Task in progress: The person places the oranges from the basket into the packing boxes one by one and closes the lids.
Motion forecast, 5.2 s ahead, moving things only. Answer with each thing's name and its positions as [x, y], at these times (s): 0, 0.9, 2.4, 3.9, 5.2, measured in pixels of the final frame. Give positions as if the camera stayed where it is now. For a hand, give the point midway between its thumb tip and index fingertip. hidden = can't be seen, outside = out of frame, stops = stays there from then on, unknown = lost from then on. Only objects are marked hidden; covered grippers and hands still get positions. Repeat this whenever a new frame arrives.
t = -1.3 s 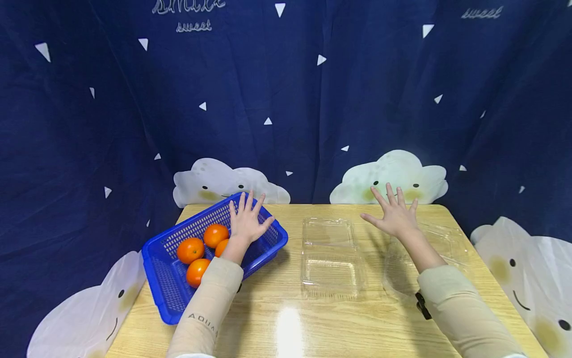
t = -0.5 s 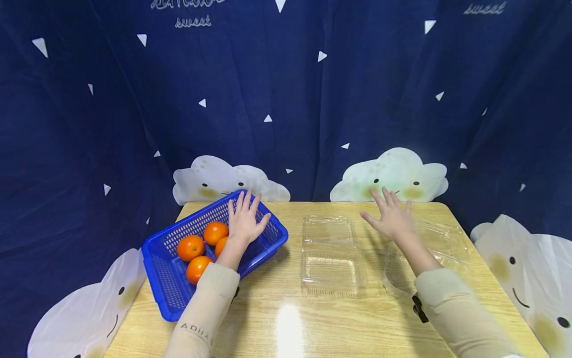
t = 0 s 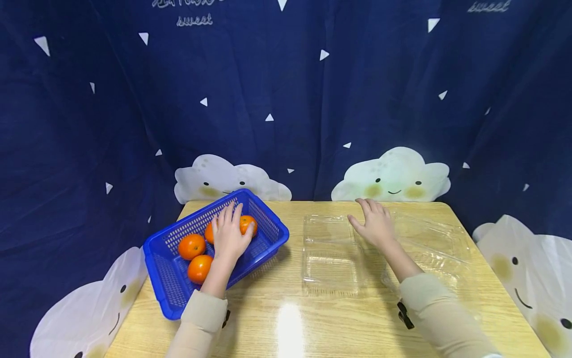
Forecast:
left hand: [248, 214] [184, 254] [163, 293] [165, 291] [163, 273]
right hand: [355, 208] [317, 217] [282, 226] [283, 227] [285, 237]

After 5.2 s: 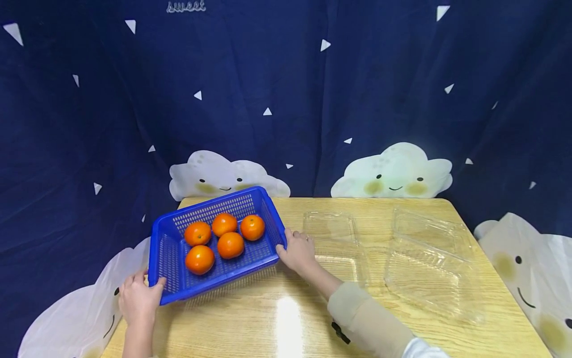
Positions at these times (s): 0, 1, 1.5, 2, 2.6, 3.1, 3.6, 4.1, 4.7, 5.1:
left hand: [158, 275] [158, 263] [161, 257] [163, 252] stops
right hand: [284, 236] [284, 246] [284, 253] [283, 258] [281, 261] [281, 263] [282, 261] [303, 248] [351, 243] [361, 249]

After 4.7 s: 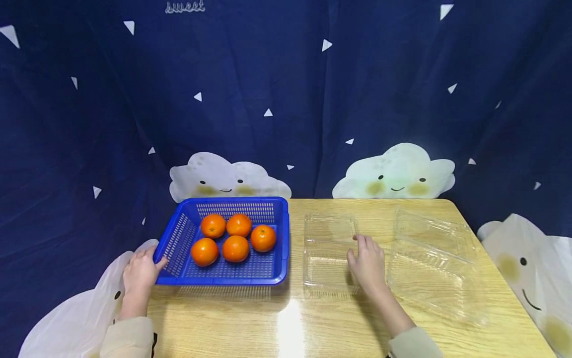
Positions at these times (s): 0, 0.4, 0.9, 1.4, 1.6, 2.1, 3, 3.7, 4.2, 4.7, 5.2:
right hand: [353, 245] [363, 251] [367, 256] [367, 258] stops

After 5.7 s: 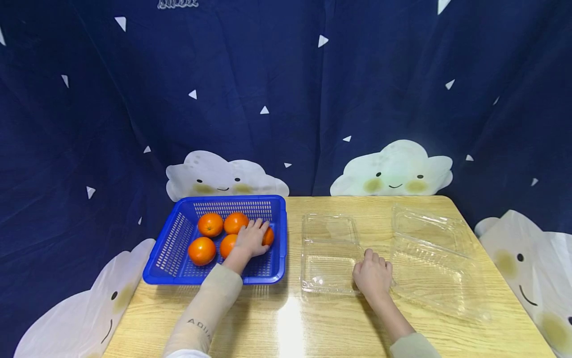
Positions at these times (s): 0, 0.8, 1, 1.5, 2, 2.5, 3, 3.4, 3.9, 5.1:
orange: [263, 237] [263, 237] [264, 237] [264, 236] [265, 232] [267, 227] [274, 221] [288, 224] [308, 235] [336, 259]
left hand: [272, 234] [273, 236] [273, 236] [273, 235] [274, 231] [276, 227] [282, 221] [297, 226] [316, 237] [343, 263]

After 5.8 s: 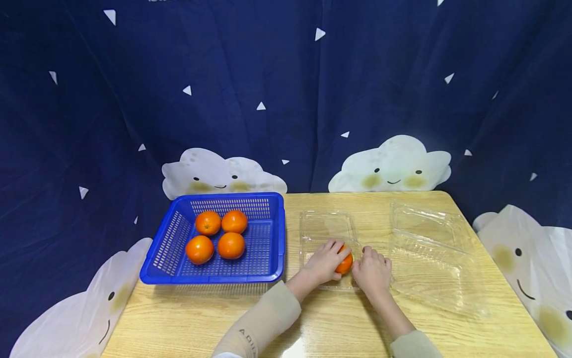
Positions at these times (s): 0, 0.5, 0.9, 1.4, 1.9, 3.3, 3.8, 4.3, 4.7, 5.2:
left hand: [348, 263] [350, 264] [352, 265] [354, 264] [353, 263] [306, 235] [277, 230] [254, 231] [246, 234] [243, 237]

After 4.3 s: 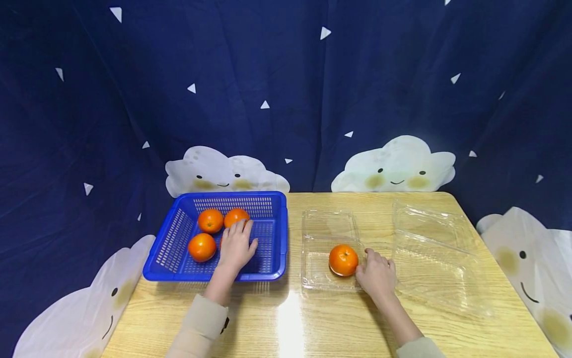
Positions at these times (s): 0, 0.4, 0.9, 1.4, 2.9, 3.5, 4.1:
orange: [234, 244] [234, 244] [236, 244] [236, 243] [241, 241] [250, 233] [264, 227]
left hand: [257, 230] [248, 233] [246, 236] [246, 239] [250, 240] [259, 232] [272, 227]

